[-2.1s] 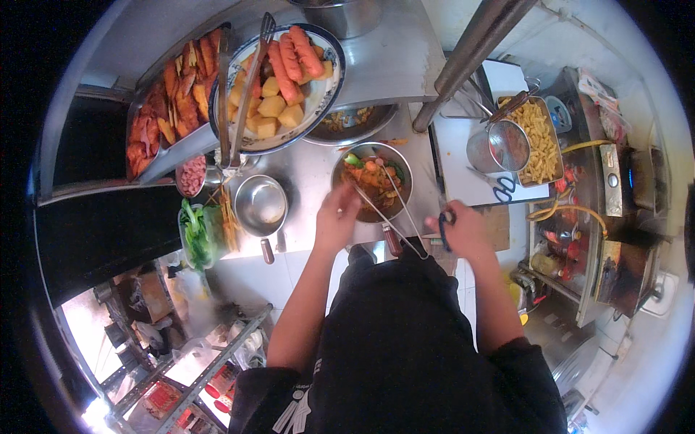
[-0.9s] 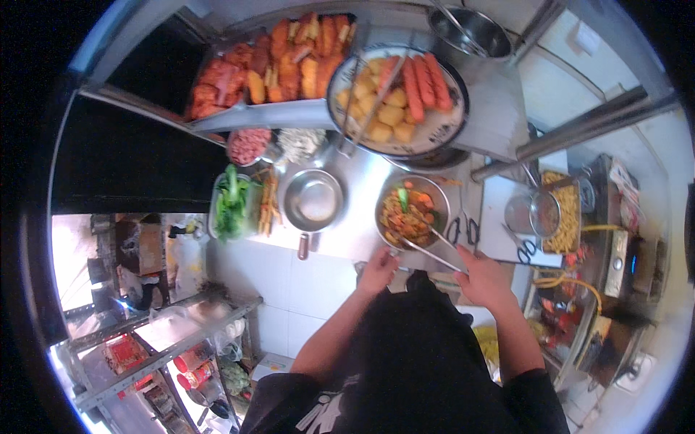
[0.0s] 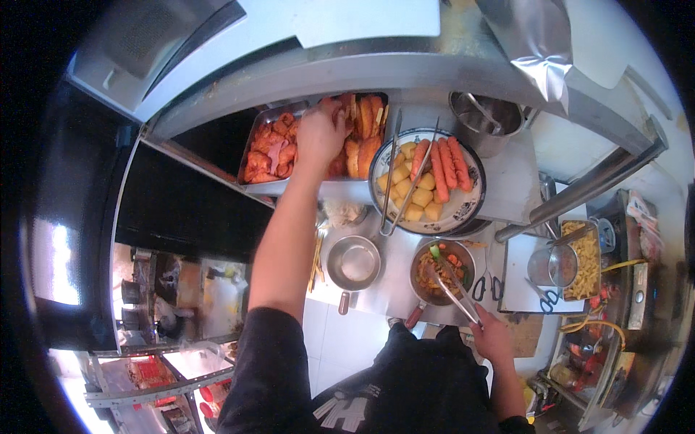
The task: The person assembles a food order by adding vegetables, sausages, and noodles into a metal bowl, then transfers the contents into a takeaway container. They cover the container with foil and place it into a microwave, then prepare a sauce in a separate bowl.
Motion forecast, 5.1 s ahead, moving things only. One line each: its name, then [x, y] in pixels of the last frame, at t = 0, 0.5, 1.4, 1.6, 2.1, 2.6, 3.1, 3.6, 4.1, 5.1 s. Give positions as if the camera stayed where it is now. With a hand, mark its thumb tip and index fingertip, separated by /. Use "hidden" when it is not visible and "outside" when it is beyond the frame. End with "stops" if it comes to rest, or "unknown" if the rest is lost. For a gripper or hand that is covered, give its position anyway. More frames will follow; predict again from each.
steel slotted tongs: [456, 291] [453, 297] [442, 302] [421, 298] [416, 295] [465, 297] [409, 292] [371, 311] [390, 316] [397, 318]
dark-handled kitchen scissors: [488, 281] [488, 281] [488, 281] [488, 281] [488, 281] [488, 281] [488, 281] [487, 288] [462, 322] [459, 322]
orange fried chicken cutlet: [332, 106] [324, 118] [307, 142] [341, 237] [393, 262] [455, 250] [401, 249] [386, 264] [422, 282] [429, 284]
flat wooden skewer stick: hidden hidden [267, 173] [310, 273] [368, 299] [391, 302] [390, 292] stops
left hand: [342, 114]/[338, 105] [354, 106]/[346, 98] [241, 177]/[240, 174] [289, 290]/[289, 291] [358, 314]/[355, 315] [378, 318]/[376, 319] [422, 305]/[426, 303] [374, 316]/[380, 312] [391, 330]/[397, 323] [399, 331]/[405, 324]
right hand: [472, 327]/[477, 306] [468, 329]/[477, 307] [460, 332]/[465, 322] [445, 332]/[443, 334] [443, 324]/[445, 333] [474, 319]/[466, 323] [432, 327]/[431, 333] [480, 301]/[491, 285] [450, 334]/[455, 319] [446, 336]/[454, 324]

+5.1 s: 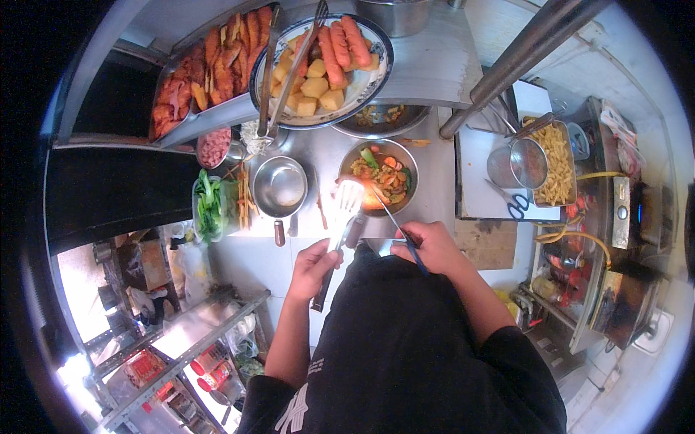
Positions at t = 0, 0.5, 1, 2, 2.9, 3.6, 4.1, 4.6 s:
steel slotted tongs: [338, 239] [337, 238] [332, 241] [332, 239] [337, 240] [339, 240] [357, 251] [360, 248]
dark-handled kitchen scissors: [403, 234] [406, 239] [403, 235] [402, 237] [397, 219] [408, 223] [420, 224] [429, 218]
left hand: [335, 254]/[342, 244] [335, 252]/[343, 244] [329, 257]/[337, 246] [329, 253]/[337, 243] [336, 252]/[341, 254] [338, 253]/[345, 248] [356, 268]/[361, 263] [360, 263]/[364, 257]
right hand: [391, 253]/[401, 237] [395, 259]/[404, 243] [390, 254]/[401, 237] [393, 257]/[400, 239] [385, 241]/[398, 229] [397, 243]/[403, 230] [414, 246]/[415, 234] [422, 239]/[423, 228]

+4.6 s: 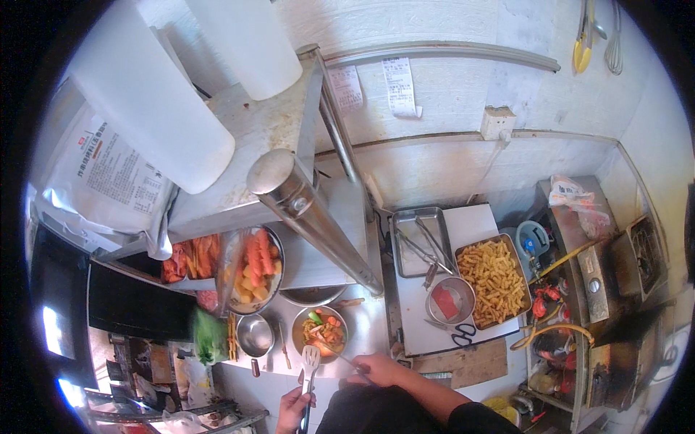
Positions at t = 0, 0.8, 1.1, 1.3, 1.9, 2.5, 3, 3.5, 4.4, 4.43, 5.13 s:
steel slotted tongs: [307, 384] [297, 390] [298, 394] [297, 393] [294, 390] [292, 388] [290, 390] [286, 387] [293, 382] [293, 382] [312, 356]
dark-handled kitchen scissors: [352, 365] [347, 372] [341, 372] [337, 372] [338, 373] [342, 374] [339, 373] [345, 370] [379, 338] [378, 338] [369, 326]
left hand: [306, 394]/[312, 390] [297, 400]/[303, 399] [297, 403]/[304, 401] [298, 404]/[303, 405] [294, 401]/[299, 401] [294, 400]/[298, 396] [289, 400]/[293, 400] [287, 396]/[291, 396] [291, 381]/[300, 386] [290, 380]/[299, 385] [303, 365]/[314, 359]
right hand: [349, 380]/[355, 370] [347, 388]/[349, 372] [341, 390]/[346, 374] [336, 388]/[340, 372] [339, 391]/[344, 375] [345, 391]/[350, 378] [337, 389]/[343, 372] [344, 387]/[351, 374] [375, 349]/[390, 337] [375, 348]/[390, 334] [321, 381]/[329, 367]

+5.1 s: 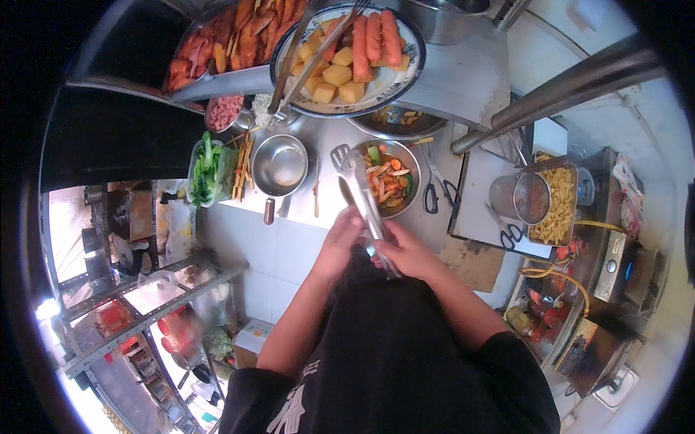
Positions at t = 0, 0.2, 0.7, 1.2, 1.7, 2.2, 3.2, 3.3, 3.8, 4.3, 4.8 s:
steel slotted tongs: [365, 206] [401, 207] [420, 197] [412, 192] [414, 199] [405, 204] [395, 210] [396, 211] [415, 203] [438, 198] [373, 285]
small empty steel pan with wooden handle: [279, 165] [279, 165] [279, 165] [279, 165] [279, 165] [279, 165] [278, 166] [276, 171] [288, 226] [293, 250] [305, 287]
left hand: [354, 216]/[364, 210] [343, 220]/[340, 213] [365, 229]/[360, 220] [366, 231]/[361, 220] [367, 231]/[362, 221] [367, 232]/[360, 221] [272, 195]/[276, 205] [267, 197]/[274, 210] [280, 257]/[294, 267] [292, 278]/[305, 288] [337, 306]/[346, 311]
right hand: [371, 243]/[377, 225] [419, 244]/[423, 222] [440, 228]/[442, 200] [424, 226]/[431, 196] [433, 229]/[443, 203] [420, 227]/[425, 198] [414, 240]/[416, 213] [416, 238]/[415, 210] [438, 227]/[433, 203] [447, 231]/[439, 210] [426, 304]/[410, 284]

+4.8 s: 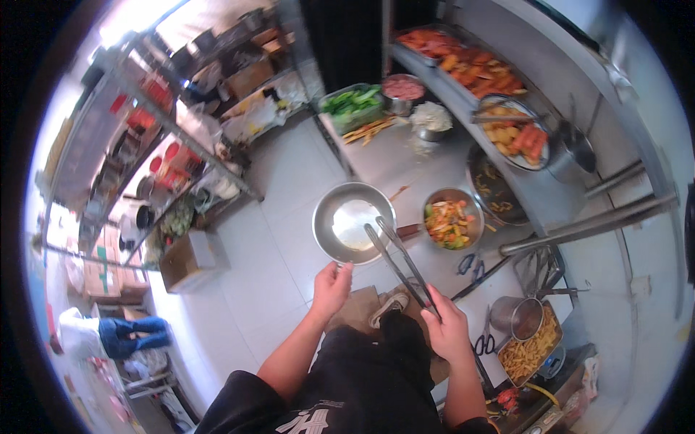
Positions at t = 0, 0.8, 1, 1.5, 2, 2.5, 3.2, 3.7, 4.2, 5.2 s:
steel mixing bowl with wooden handle and mixed food: [453, 219] [453, 219] [453, 219] [453, 219] [453, 219] [454, 220] [446, 250] [469, 341] [500, 369] [470, 313]
steel slotted tongs: [404, 266] [194, 283] [209, 275] [458, 318] [466, 247] [458, 243] [478, 376] [507, 393] [497, 401] [506, 354]
small empty steel pan with wooden handle: [354, 224] [193, 280] [217, 259] [363, 178] [396, 155] stops
left hand: [346, 265]/[345, 278] [210, 306]/[214, 316] [227, 289]/[225, 298] [347, 209]/[338, 214] [386, 219]/[381, 210] [416, 240]/[409, 245] [403, 252]/[387, 267] [420, 339]/[403, 350] [459, 372]/[443, 367] [427, 340]/[414, 348]
right hand: [425, 313]/[430, 287] [212, 299]/[210, 275] [227, 305]/[232, 282] [444, 338]/[463, 332] [467, 275]/[478, 272] [460, 274]/[474, 268] [463, 400]/[465, 395] [498, 407]/[501, 407] [494, 428]/[495, 422] [518, 382]/[528, 356]

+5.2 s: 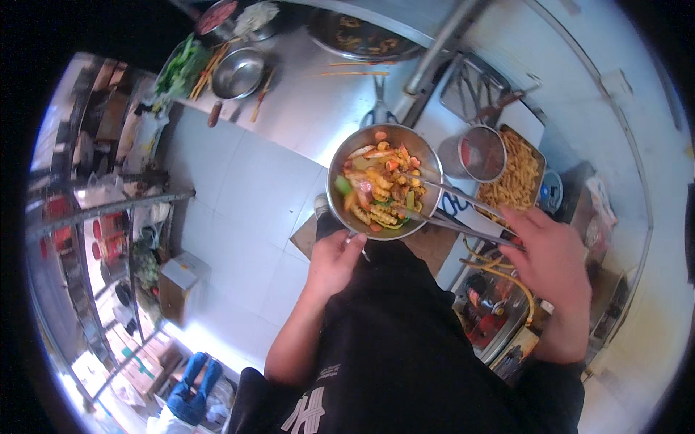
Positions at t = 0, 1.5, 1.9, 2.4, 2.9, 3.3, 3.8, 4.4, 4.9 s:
steel mixing bowl with wooden handle and mixed food: [386, 181] [232, 181] [211, 305] [247, 410] outside outside [277, 431] [211, 299] [244, 139]
steel slotted tongs: [462, 214] [268, 185] [227, 292] [253, 383] [284, 423] [296, 427] [292, 408] [268, 285] [271, 151]
brown takeaway container of rice: hidden hidden hidden outside outside outside [223, 421] [308, 131] [302, 102]
left hand: [361, 236]/[356, 251] [255, 234]/[266, 250] [253, 324]/[269, 329] [282, 408]/[291, 406] outside outside outside [242, 332]/[255, 341] [252, 193]/[256, 208]
right hand: [498, 246]/[495, 206] [313, 200]/[309, 157] [259, 295]/[237, 261] [228, 328]/[229, 326] [234, 388]/[236, 384] [222, 394]/[223, 382] [241, 380]/[236, 371] [329, 143]/[327, 142] [318, 186]/[309, 140]

